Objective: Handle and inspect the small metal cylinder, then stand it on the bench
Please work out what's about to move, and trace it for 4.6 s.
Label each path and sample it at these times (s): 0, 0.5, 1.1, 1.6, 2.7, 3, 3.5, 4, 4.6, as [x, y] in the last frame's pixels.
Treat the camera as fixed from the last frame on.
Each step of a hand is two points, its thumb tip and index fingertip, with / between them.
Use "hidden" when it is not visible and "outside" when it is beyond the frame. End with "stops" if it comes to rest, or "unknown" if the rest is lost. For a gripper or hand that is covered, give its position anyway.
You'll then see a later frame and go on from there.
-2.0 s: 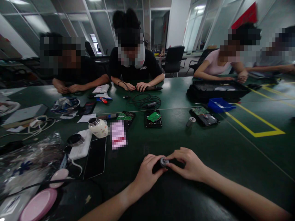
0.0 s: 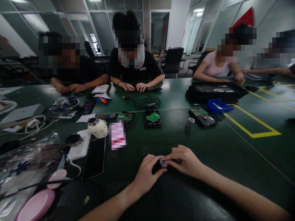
right hand: [166, 162]/[163, 160] [176, 151]/[175, 151] [165, 160]/[164, 160] [162, 164]/[163, 159] [163, 165]/[164, 163] [163, 163]/[165, 161] [163, 166]/[169, 161] [169, 155]/[166, 155] [176, 155]/[173, 153]

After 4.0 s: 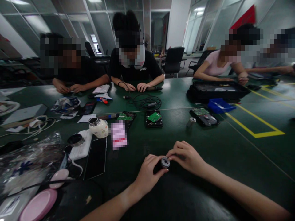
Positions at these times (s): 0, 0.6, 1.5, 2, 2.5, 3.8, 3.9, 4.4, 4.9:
left hand: [168, 170]/[167, 158] [168, 170]/[167, 158] [166, 170]/[166, 159] [167, 169]/[167, 158] [167, 171]/[167, 158] [162, 170]/[165, 157] [162, 168]/[166, 159] [159, 152]/[162, 149] [157, 152]/[159, 150]
right hand: [171, 155]/[168, 154] [177, 155]/[175, 153] [170, 167]/[163, 158] [168, 163]/[162, 159] [182, 151]/[178, 149] [166, 174]/[163, 155] [165, 174]/[161, 155] stops

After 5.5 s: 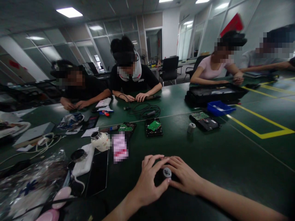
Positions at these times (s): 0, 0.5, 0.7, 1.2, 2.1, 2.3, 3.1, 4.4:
left hand: [168, 179]/[170, 162] [160, 165]/[160, 162] [153, 159]/[153, 154] [161, 165]/[161, 162] [166, 172]/[167, 164] [167, 173]/[169, 169] [155, 161]/[155, 160] [166, 173]/[168, 169]

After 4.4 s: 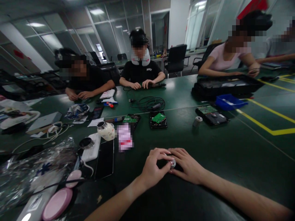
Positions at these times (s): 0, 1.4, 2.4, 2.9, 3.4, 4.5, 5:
left hand: [171, 163]/[173, 159] [169, 162]/[163, 165] [173, 165]/[173, 158] [174, 165]/[173, 158] [171, 160]/[168, 160] [171, 163]/[169, 161] [172, 162]/[170, 162]

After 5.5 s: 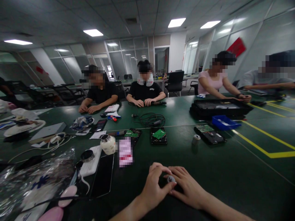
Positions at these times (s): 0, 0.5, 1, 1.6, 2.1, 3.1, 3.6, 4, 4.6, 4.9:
left hand: [173, 183]/[171, 175] [174, 183]/[175, 180] [159, 169]/[162, 162] [169, 176]/[165, 173] [170, 180]/[166, 183] [172, 179]/[171, 178] [155, 166]/[156, 159] [170, 177]/[168, 175] [169, 187]/[172, 170] [171, 192]/[169, 170]
right hand: [170, 194]/[164, 178] [170, 194]/[165, 178] [170, 194]/[165, 178] [171, 195]/[165, 178] [171, 195]/[165, 178] [171, 195]/[165, 177] [171, 195]/[165, 178] [171, 195]/[165, 178] [173, 195]/[166, 171] [175, 185]/[168, 174]

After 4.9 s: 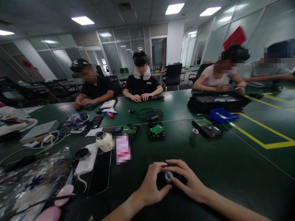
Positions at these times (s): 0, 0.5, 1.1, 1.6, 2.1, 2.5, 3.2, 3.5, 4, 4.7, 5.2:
left hand: [169, 187]/[167, 165] [170, 187]/[170, 168] [172, 187]/[173, 171] [172, 187]/[172, 173] [172, 187]/[172, 172] stops
right hand: [174, 180]/[166, 169] [181, 161]/[178, 159] [180, 165]/[181, 167] [169, 176]/[172, 182] [169, 178]/[166, 175] [184, 159]/[181, 157] [171, 174]/[169, 174] [170, 175]/[169, 175] [167, 178]/[170, 172] [181, 154]/[179, 153] [177, 164]/[177, 162]

